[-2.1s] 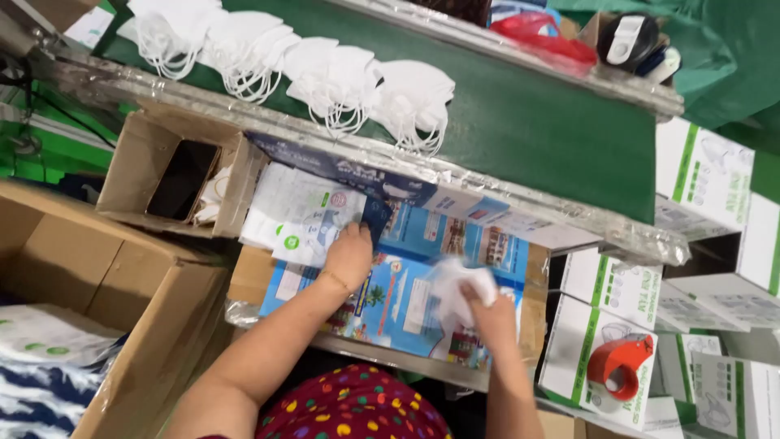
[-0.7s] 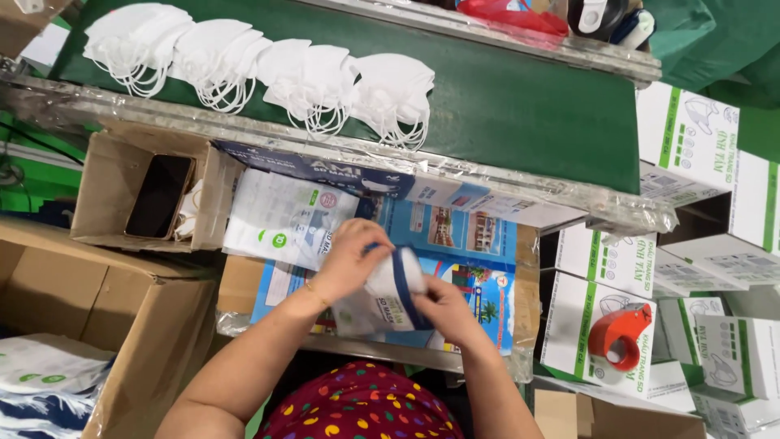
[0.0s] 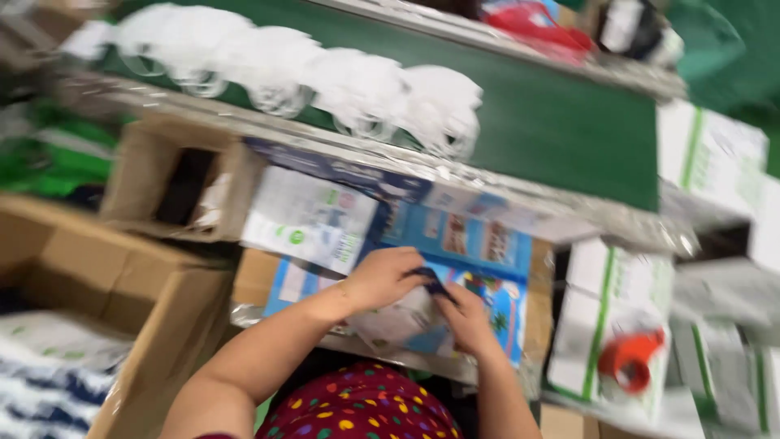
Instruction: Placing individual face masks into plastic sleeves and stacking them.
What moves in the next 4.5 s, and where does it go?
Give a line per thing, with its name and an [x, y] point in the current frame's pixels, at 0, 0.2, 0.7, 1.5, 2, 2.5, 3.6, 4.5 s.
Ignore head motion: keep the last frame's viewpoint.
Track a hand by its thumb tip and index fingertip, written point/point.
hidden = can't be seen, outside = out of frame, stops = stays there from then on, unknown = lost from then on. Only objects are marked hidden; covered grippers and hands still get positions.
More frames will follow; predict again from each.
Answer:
bunch of white face masks: [441, 107] [441, 107] [460, 87] [409, 282] [412, 279] [509, 357] [419, 270] hidden
white and navy plastic sleeve: [400, 312] [477, 271] [486, 242] [482, 266] stops
white and navy plastic sleeve: [317, 222] [317, 222] [317, 222] [317, 222] [317, 222] [313, 211] [373, 229] [403, 297]
left hand: [428, 282]/[425, 276] [440, 200]/[440, 172] [452, 109]/[459, 89] [374, 306]/[404, 242] [392, 278]/[409, 244] [359, 241]/[361, 228] [391, 263]/[382, 265] [410, 263]/[403, 258]
right hand: [439, 301]/[441, 301] [507, 280]/[496, 278] [458, 286]/[476, 255] [422, 294]/[431, 276] [408, 297]/[425, 274] [444, 300]/[437, 285] [417, 273]/[426, 266] [424, 299]/[423, 288]

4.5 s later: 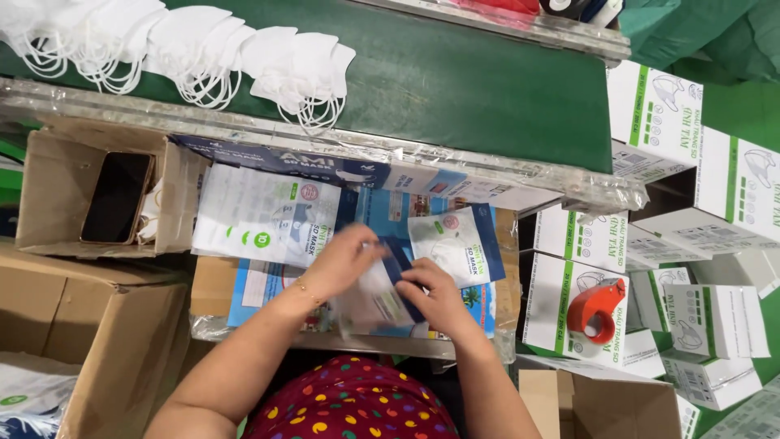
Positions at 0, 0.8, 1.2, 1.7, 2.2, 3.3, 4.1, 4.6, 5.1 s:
bunch of white face masks: [302, 73] [302, 73] [302, 73] [393, 155] [381, 276] [401, 259] hidden hidden hidden
white and navy plastic sleeve: [378, 290] [457, 247] [472, 246] [472, 246] [472, 246] [472, 246] [472, 246] [472, 246] hidden
white and navy plastic sleeve: [275, 217] [275, 217] [275, 217] [275, 217] [275, 217] [349, 224] [382, 289] [386, 311] [482, 243]
white and navy plastic sleeve: hidden hidden hidden hidden hidden [309, 231] [341, 238] stops
left hand: [382, 253]/[375, 248] [441, 275]/[427, 240] [399, 171]/[402, 128] [374, 186]/[383, 177] [372, 293]/[391, 236] [366, 253]/[357, 256] [396, 277]/[391, 270] [405, 278]/[398, 273] [451, 277]/[453, 231]
right hand: [400, 287]/[398, 276] [485, 241]/[493, 238] [442, 280]/[448, 252] [445, 260]/[480, 216] [371, 291]/[391, 250] [396, 263]/[402, 254] [398, 306]/[392, 292] [418, 287]/[416, 283] [496, 253]/[520, 238]

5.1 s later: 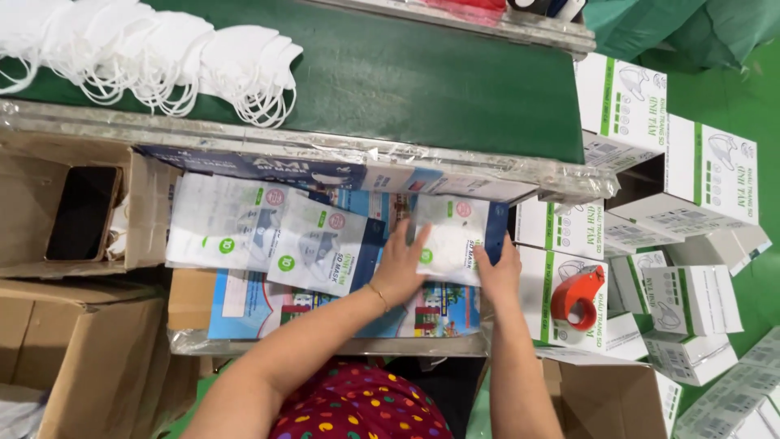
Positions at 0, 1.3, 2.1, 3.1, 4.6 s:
bunch of white face masks: [250, 69] [379, 278] [378, 315] [364, 309] hidden
white and navy plastic sleeve: [461, 240] [447, 251] stops
white and navy plastic sleeve: [324, 246] [324, 246] [330, 266] [334, 259] [355, 332]
left hand: [433, 276]/[431, 230] [364, 294]/[377, 249] [344, 281]/[354, 247] [369, 287]/[361, 278] [372, 296]/[365, 290]
right hand: [477, 248]/[501, 232] [402, 289]/[405, 262] [397, 316]/[394, 298] [390, 293]/[394, 281] [406, 287]/[403, 276]

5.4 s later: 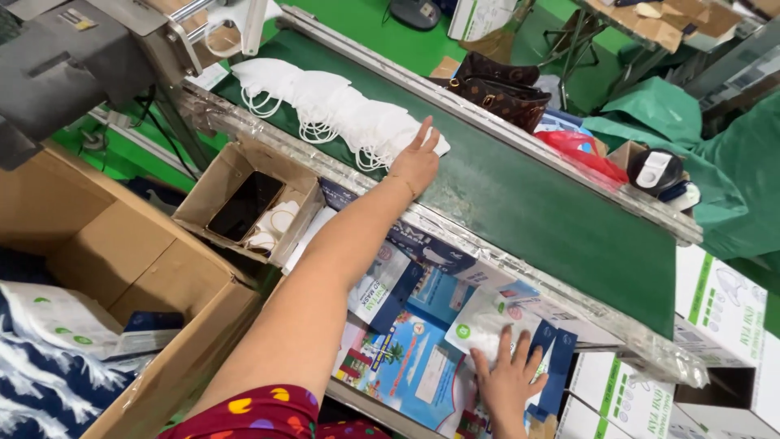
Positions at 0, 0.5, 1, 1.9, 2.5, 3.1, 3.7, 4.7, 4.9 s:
bunch of white face masks: [420, 144] [469, 345] [417, 341] [430, 390] [430, 386] [450, 328] [488, 358] [415, 359] [412, 357]
single white face mask: hidden hidden hidden [340, 103] [417, 205] [411, 328] [391, 144] hidden hidden
white and navy plastic sleeve: [378, 280] [378, 280] [378, 280] [378, 280] [378, 280] [378, 280] [378, 280] [378, 280] [346, 251]
left hand: [426, 167]/[419, 160] [444, 345]/[460, 311] [404, 347]/[427, 324] [362, 122]/[358, 119] [371, 188]/[378, 191] [416, 337]/[422, 301] [370, 144]/[383, 134] [405, 302]/[415, 275] [403, 275]/[404, 266]
right hand: [473, 351]/[508, 329] [457, 367]/[466, 344] [411, 356]/[415, 335] [435, 398]/[433, 382] [450, 389]/[442, 373] [477, 326]/[462, 306] [506, 372]/[495, 351] [435, 361]/[440, 352] [436, 363]/[441, 354]

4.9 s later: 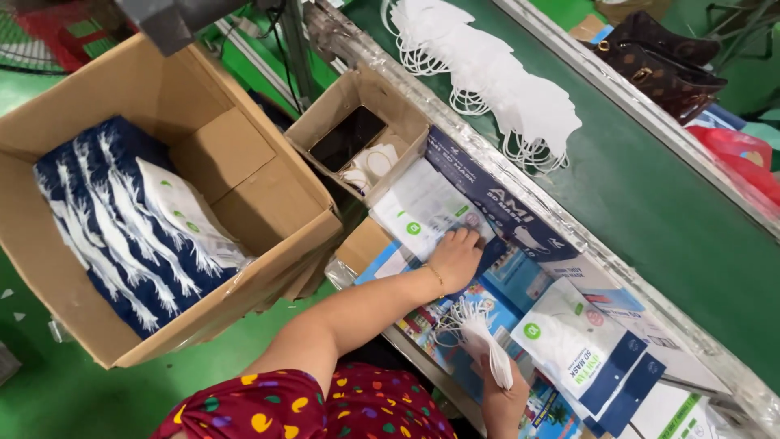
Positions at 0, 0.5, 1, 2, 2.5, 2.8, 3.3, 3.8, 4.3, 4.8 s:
bunch of white face masks: [485, 343] [483, 347] [515, 341] hidden hidden hidden hidden hidden hidden hidden
white and navy plastic sleeve: [439, 219] [442, 221] [476, 299] [391, 323] [377, 384] outside outside [631, 286] [583, 209] hidden
large open cardboard box: [158, 201] [158, 201] [158, 201] [158, 201] [158, 201] [158, 201] [158, 201] [145, 220] [144, 222] [136, 200]
left hand: [477, 261]/[479, 252] [480, 264]/[484, 247] [488, 326]/[480, 322] [444, 317]/[441, 309] [427, 355]/[425, 343] [433, 402]/[435, 391] [423, 414]/[427, 400] [231, 312]/[233, 265] [240, 330]/[259, 269] [248, 328]/[266, 303]
right hand: [486, 356]/[493, 350] [485, 365]/[492, 352] [510, 337]/[511, 329] [457, 351]/[456, 341] [427, 373]/[437, 361] [444, 385]/[449, 375] [440, 414]/[446, 413] [631, 326]/[592, 295] [341, 222]/[335, 189] [374, 196]/[373, 187]

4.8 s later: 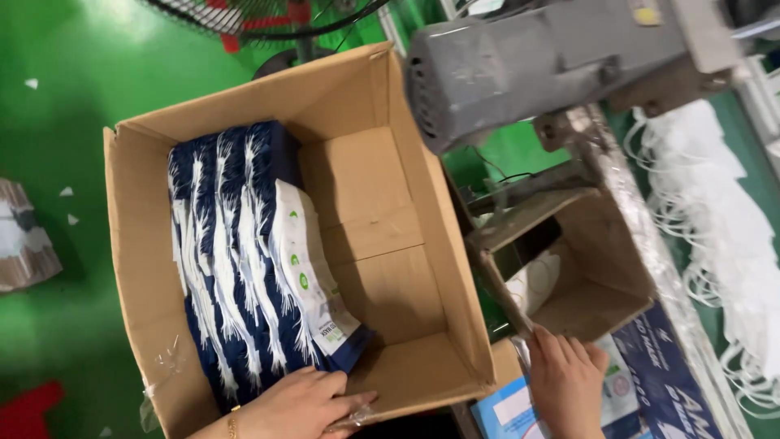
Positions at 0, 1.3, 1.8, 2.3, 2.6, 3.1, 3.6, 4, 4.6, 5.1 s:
large open cardboard box: [292, 250] [308, 234] [362, 299] [362, 299] [231, 195] [248, 212] [219, 191] [215, 174] [397, 346] [397, 346]
left hand: [348, 434]/[365, 397] [334, 406]/[354, 383] [312, 433]/[315, 387] [316, 331]/[319, 326] [337, 332]/[339, 327] [343, 336]/[346, 333] [319, 342]/[321, 341] [304, 354]/[306, 352] outside [717, 430]/[721, 425]
right hand: [531, 343]/[534, 331] [506, 338]/[506, 308] outside outside outside outside outside outside outside outside

